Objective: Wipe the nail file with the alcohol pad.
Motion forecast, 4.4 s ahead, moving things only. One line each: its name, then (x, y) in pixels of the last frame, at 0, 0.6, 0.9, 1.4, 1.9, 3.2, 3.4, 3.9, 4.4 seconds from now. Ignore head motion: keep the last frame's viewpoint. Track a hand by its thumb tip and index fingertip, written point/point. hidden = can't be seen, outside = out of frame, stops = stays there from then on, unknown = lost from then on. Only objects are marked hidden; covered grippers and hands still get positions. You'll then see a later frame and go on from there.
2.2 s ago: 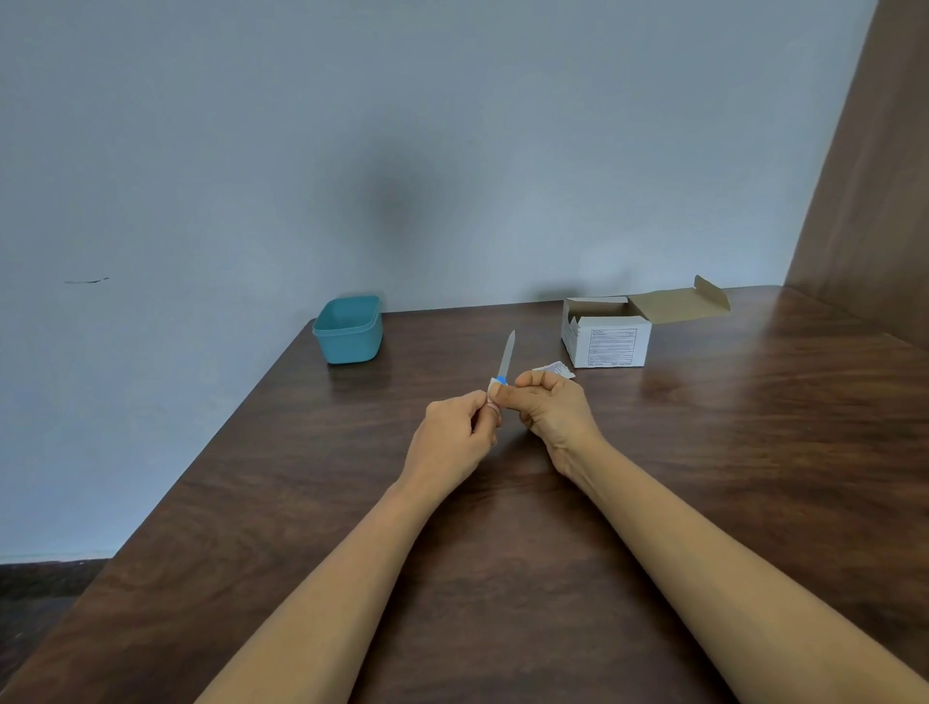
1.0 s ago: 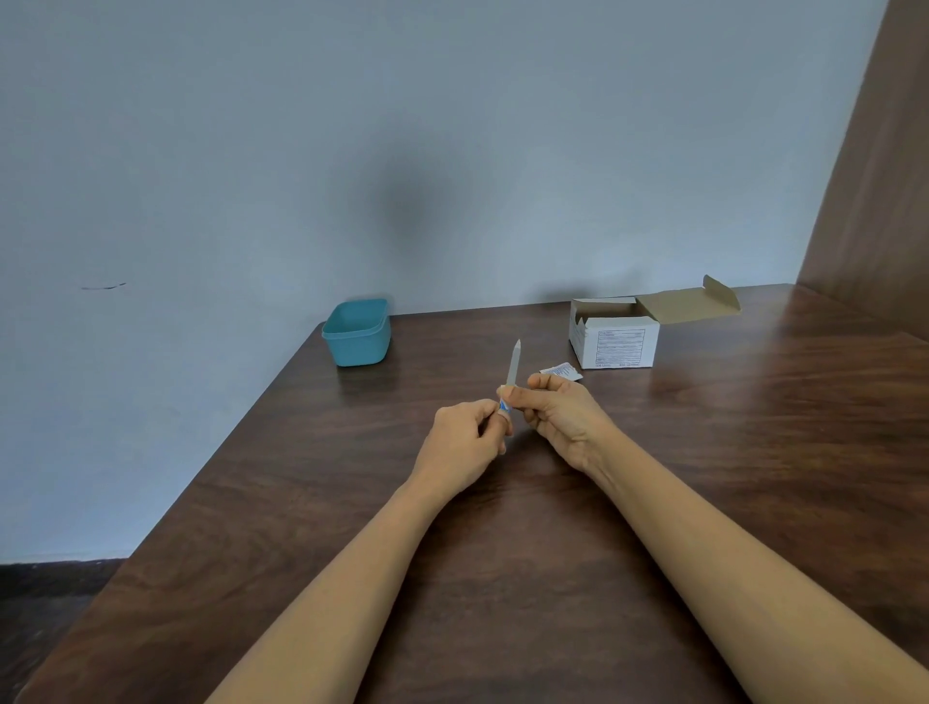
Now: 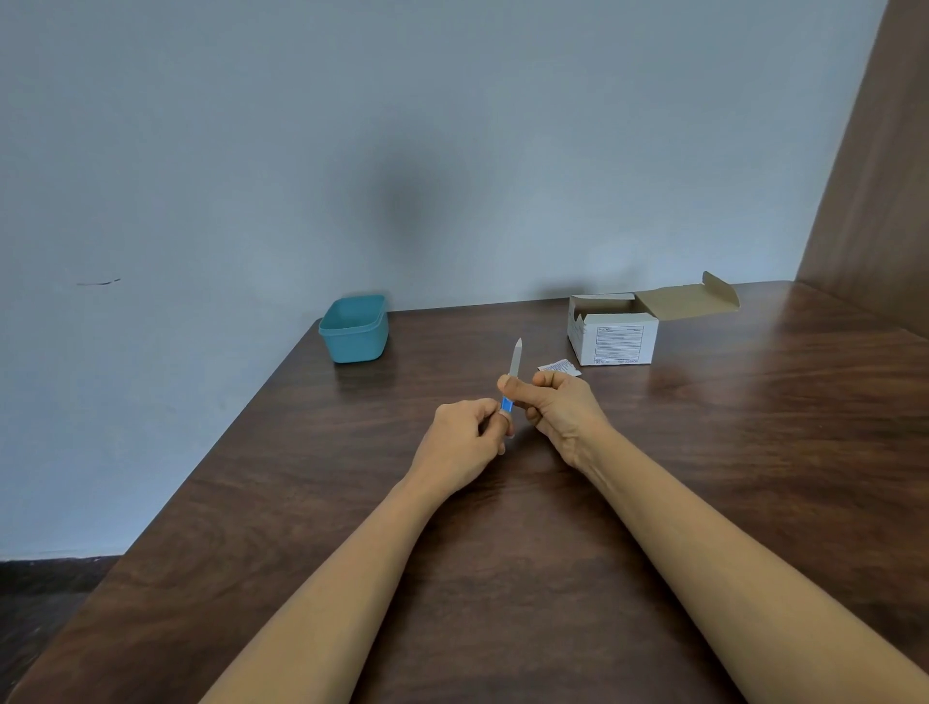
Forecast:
metal nail file with blue handle: (512, 376) (507, 378) (503, 378) (508, 377) (509, 371) (500, 369) (495, 367) (502, 371) (498, 375)
right hand: (493, 382)/(528, 382) (488, 391)/(528, 385) (493, 395)/(513, 384) (491, 385)/(515, 383) (503, 386)/(497, 373) (492, 383)/(505, 365) (496, 383)/(497, 365) (493, 388)/(523, 370) (496, 388)/(500, 368)

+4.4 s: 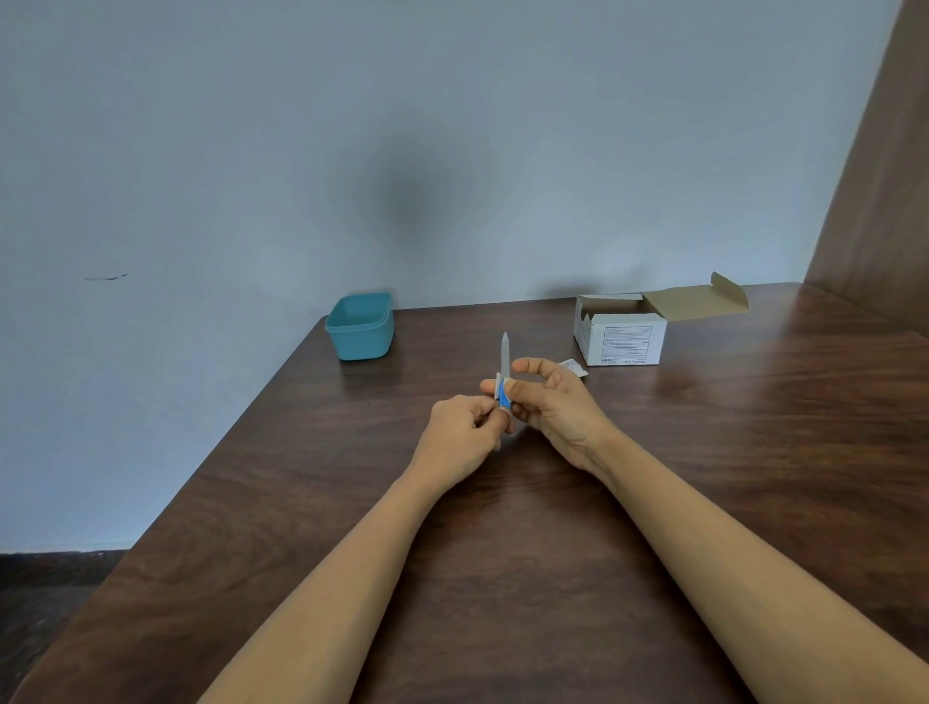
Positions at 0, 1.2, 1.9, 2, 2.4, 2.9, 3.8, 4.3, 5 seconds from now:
metal nail file with blue handle: (505, 373) (485, 390) (483, 384) (479, 380) (476, 378) (481, 377) (479, 379) (470, 379) (388, 314)
small white alcohol pad: (502, 386) (486, 401) (486, 401) (483, 400) (483, 406) (485, 392) (486, 396) (480, 397) (467, 358)
left hand: (507, 406)/(515, 430) (483, 373)/(494, 372) (481, 367)/(491, 364) (477, 363)/(485, 359) (473, 358)/(477, 354) (488, 370)/(485, 363) (481, 366)/(486, 363) (468, 363)/(475, 360) (384, 298)/(387, 297)
right hand: (503, 386)/(507, 366) (482, 404)/(512, 393) (479, 405)/(497, 392) (479, 402)/(497, 396) (479, 415)/(501, 394) (478, 397)/(498, 382) (481, 397)/(492, 392) (473, 400)/(495, 393) (460, 364)/(485, 352)

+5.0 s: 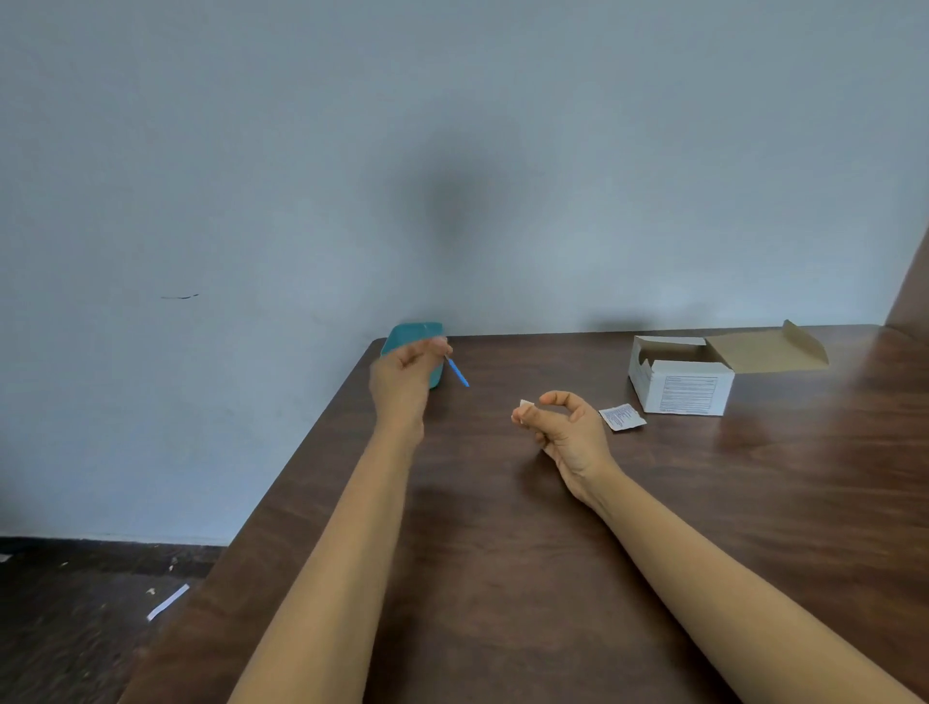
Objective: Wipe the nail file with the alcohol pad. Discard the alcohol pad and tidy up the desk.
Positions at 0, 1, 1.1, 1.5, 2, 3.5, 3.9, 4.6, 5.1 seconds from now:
small white alcohol pad: (524, 405) (498, 379) (498, 380) (500, 376) (517, 400) (651, 423) (644, 424) hidden hidden
left hand: (444, 343)/(448, 343) (400, 348)/(404, 340) (403, 348)/(405, 340) (405, 314)/(397, 314) (457, 355)/(449, 364) (618, 406)/(616, 405) (624, 413)/(638, 417) (630, 417)/(638, 416) (610, 407)/(635, 416)
right hand: (516, 411)/(542, 399) (491, 381)/(508, 379) (491, 381)/(508, 380) (492, 379)/(509, 375) (508, 404)/(521, 397) (645, 427)/(656, 413) (641, 429)/(648, 422) (641, 428)/(639, 419) (644, 434)/(626, 424)

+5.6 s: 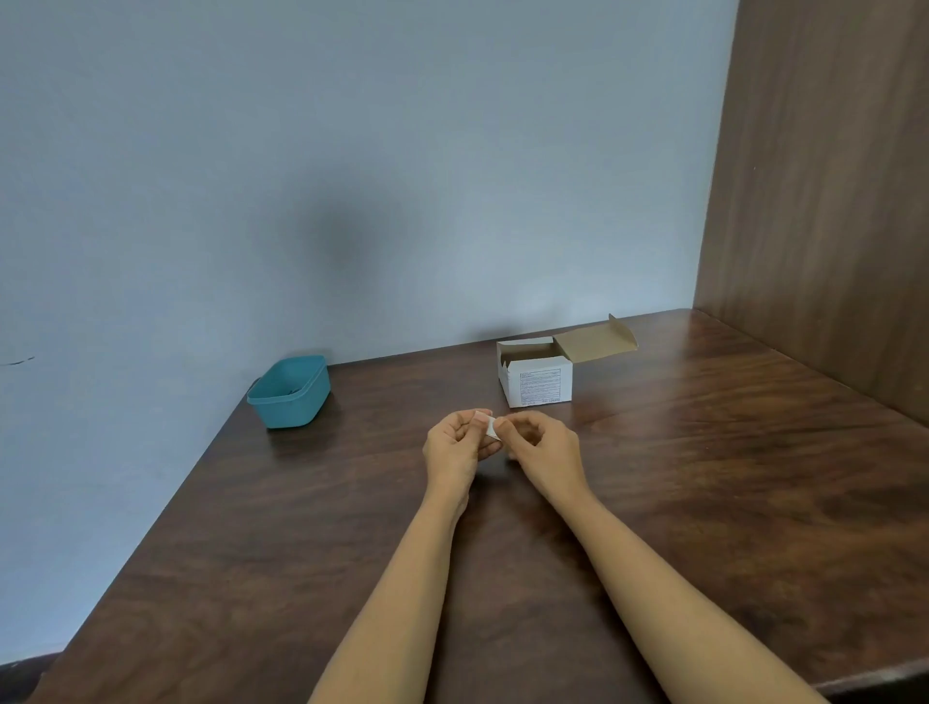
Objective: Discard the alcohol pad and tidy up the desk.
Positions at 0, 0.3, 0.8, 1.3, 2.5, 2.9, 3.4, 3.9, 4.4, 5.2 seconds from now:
white printed pad wrapper: (492, 428) (502, 449) (655, 538) outside hidden hidden hidden hidden hidden hidden
left hand: (483, 417)/(490, 417) (485, 434)/(497, 436) (612, 503)/(633, 502) outside outside (614, 459)/(627, 451) (530, 416)/(513, 402) (544, 411)/(502, 368) (531, 422)/(508, 374) (339, 421)/(250, 435)
right hand: (497, 422)/(499, 425) (511, 447)/(505, 453) (690, 504)/(654, 532) outside outside (730, 511)/(723, 513) (637, 384)/(663, 379) (610, 340)/(617, 307) (524, 384)/(508, 355) (511, 394)/(550, 335)

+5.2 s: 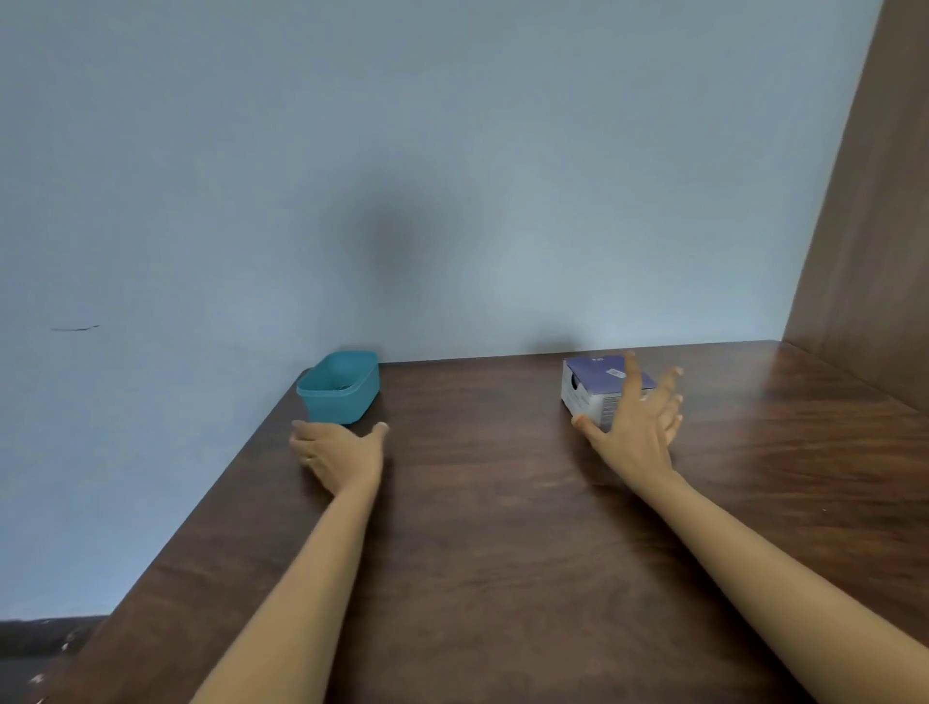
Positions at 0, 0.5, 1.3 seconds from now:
white and purple cardboard box: (601, 390) (594, 383) (586, 378)
teal plastic tub: (340, 388) (338, 381) (387, 382)
left hand: (388, 423)/(295, 427) (369, 401)/(297, 401) (428, 398)/(348, 403)
right hand: (577, 416)/(629, 355) (561, 410)/(603, 368) (552, 409)/(593, 358)

